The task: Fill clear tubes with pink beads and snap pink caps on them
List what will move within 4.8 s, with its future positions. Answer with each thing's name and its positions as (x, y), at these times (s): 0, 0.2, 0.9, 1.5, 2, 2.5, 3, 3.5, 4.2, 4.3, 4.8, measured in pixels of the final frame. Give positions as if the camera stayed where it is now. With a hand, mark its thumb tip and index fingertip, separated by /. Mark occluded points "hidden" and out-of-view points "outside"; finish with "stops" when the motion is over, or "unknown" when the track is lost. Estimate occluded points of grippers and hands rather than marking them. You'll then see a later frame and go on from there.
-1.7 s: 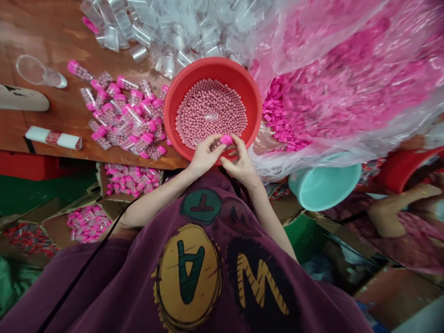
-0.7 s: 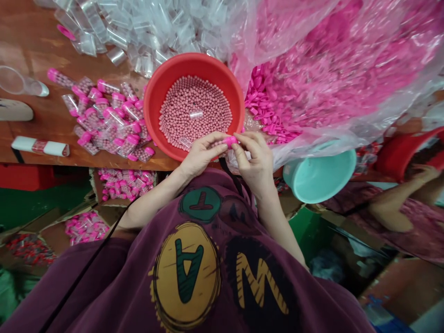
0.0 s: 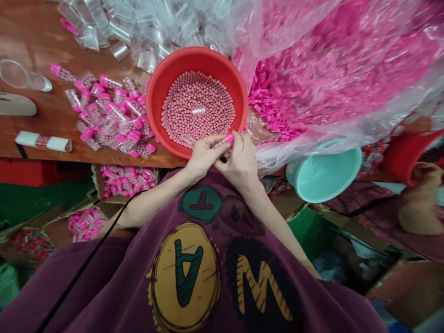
clear plastic tube: (221, 143) (221, 143) (216, 144) (150, 123) hidden hidden hidden hidden hidden hidden hidden
pink cap: (230, 139) (229, 138) (221, 140) (149, 112) hidden hidden hidden hidden hidden hidden hidden
clear plastic tube: (198, 111) (198, 111) (198, 111) (198, 111) (206, 108) (183, 116) (197, 120) (208, 129) (220, 122) (218, 121) (214, 121)
left hand: (235, 141)/(232, 139) (235, 140)/(232, 138) (226, 140)/(225, 140) (145, 112)/(148, 113) (151, 121)/(153, 117) (173, 126)/(171, 117) (196, 123)/(197, 115) (197, 127)/(204, 127) (218, 128)/(223, 120) (217, 129)/(220, 119) (212, 127)/(222, 119)
right hand: (217, 152)/(228, 130) (217, 152)/(226, 131) (212, 151)/(219, 136) (208, 130)/(208, 120) (209, 112)/(205, 107) (180, 121)/(181, 112) (196, 127)/(198, 117) (207, 135)/(210, 119) (242, 122)/(243, 117) (241, 117)/(242, 115) (251, 116)/(248, 111)

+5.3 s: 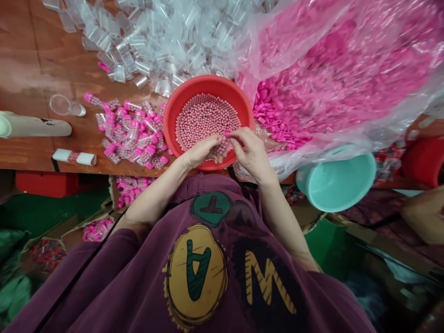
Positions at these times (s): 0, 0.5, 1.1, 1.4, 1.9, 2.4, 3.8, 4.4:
pink cap: (228, 133) (226, 134) (243, 127) (232, 133) (238, 130) (227, 138) (235, 141) (230, 144)
left hand: (226, 138)/(226, 148) (218, 142)/(221, 144) (225, 143)/(230, 132) (226, 142)/(227, 137) (219, 148)/(224, 140) (226, 141)/(225, 142) (238, 144)/(235, 144) (236, 150)/(233, 148)
right hand: (230, 139)/(223, 137) (232, 137)/(227, 132) (245, 131)/(240, 129) (235, 134)/(231, 132) (238, 133)/(237, 126) (230, 138)/(226, 134) (237, 150)/(237, 134) (219, 159)/(229, 137)

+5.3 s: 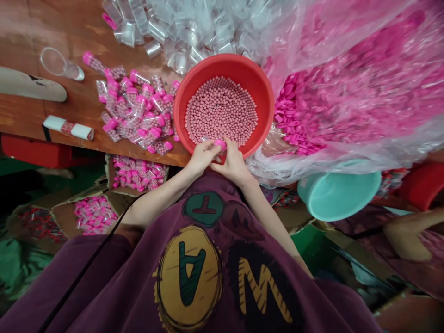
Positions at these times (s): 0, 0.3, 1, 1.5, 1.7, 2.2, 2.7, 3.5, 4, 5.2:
clear plastic tube: hidden (207, 142) (220, 136) (214, 121) (231, 137) (256, 124) (247, 124) (240, 134) (239, 135) (232, 139)
pink cap: hidden hidden hidden hidden hidden hidden (288, 114) (246, 122) (246, 125) (239, 130)
left hand: (224, 141)/(219, 144) (146, 116)/(138, 103) (212, 141)/(219, 136) (211, 126)/(216, 129) (229, 143)/(235, 135) (258, 127)/(258, 123) (248, 109)/(256, 124) (249, 131)/(246, 137) (252, 132)/(248, 136) (246, 138)/(241, 141)
right hand: (212, 158)/(222, 139) (209, 144)/(211, 139) (218, 146)/(220, 127) (257, 138)/(253, 131) (278, 143)/(273, 140) (275, 120)/(276, 118) (286, 116)/(281, 117) (253, 129)/(246, 124) (253, 132)/(247, 126) (244, 144)/(237, 128)

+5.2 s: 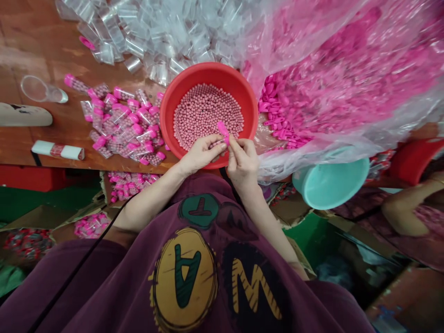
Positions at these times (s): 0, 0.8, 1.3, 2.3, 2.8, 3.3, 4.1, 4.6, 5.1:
clear plastic tube: (220, 144) (221, 148) (221, 159) (222, 145) (222, 152) hidden hidden hidden hidden
pink cap: (225, 135) (226, 140) (229, 156) (229, 141) (226, 145) hidden hidden hidden hidden
clear plastic tube: hidden hidden hidden hidden hidden hidden (206, 143) (210, 143) (209, 124)
left hand: (231, 143)/(229, 145) (234, 148)/(232, 148) (232, 161)/(225, 164) (228, 150)/(226, 143) (224, 147)/(227, 153) (157, 129)/(155, 118) unknown
right hand: (231, 148)/(223, 134) (232, 149)/(226, 139) (242, 130)/(219, 128) (219, 157)/(228, 131) (216, 155)/(224, 141) (212, 152)/(214, 140) (205, 140)/(209, 135) (211, 141)/(213, 139) (255, 140)/(250, 138)

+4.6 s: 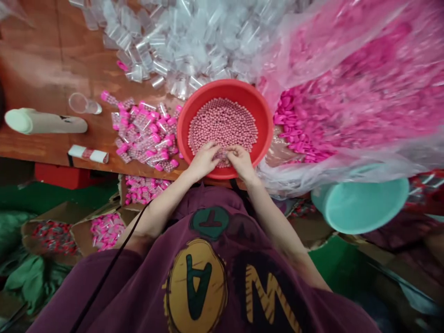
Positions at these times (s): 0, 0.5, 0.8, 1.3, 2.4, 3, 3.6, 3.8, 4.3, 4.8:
clear plastic tube: (223, 154) (222, 135) (240, 147) (252, 146) (224, 161) (224, 160) (223, 163) (224, 170) (222, 166) (225, 170)
pink cap: hidden hidden hidden (292, 142) (226, 150) (228, 149) (227, 155) (228, 163) (229, 158) (232, 162)
left hand: (219, 159)/(224, 151) (222, 140)/(226, 144) (240, 152)/(244, 145) (253, 146)/(258, 146) (228, 153)/(226, 158) (232, 156)/(228, 156) (234, 158)/(230, 159) (236, 170)/(233, 169) (228, 156)/(227, 160) (231, 156)/(230, 170)
right hand: (224, 151)/(226, 150) (269, 153)/(264, 150) (293, 143)/(293, 135) (287, 140)/(283, 143) (234, 157)/(225, 149) (230, 154)/(228, 151) (233, 165)/(225, 157) (234, 164)/(227, 161) (217, 176)/(227, 152) (217, 179)/(226, 154)

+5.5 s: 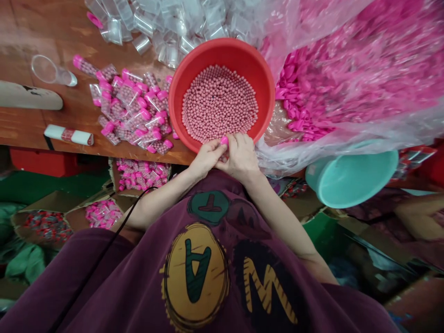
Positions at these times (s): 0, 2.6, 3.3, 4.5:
clear plastic tube: hidden (207, 30) (207, 123) (216, 86)
left hand: (230, 140)/(229, 147) outside (209, 125)/(210, 114) (218, 97)/(219, 97)
right hand: (214, 154)/(221, 136) (225, 144)/(223, 145) (226, 137)/(227, 129) (207, 159)/(204, 156)

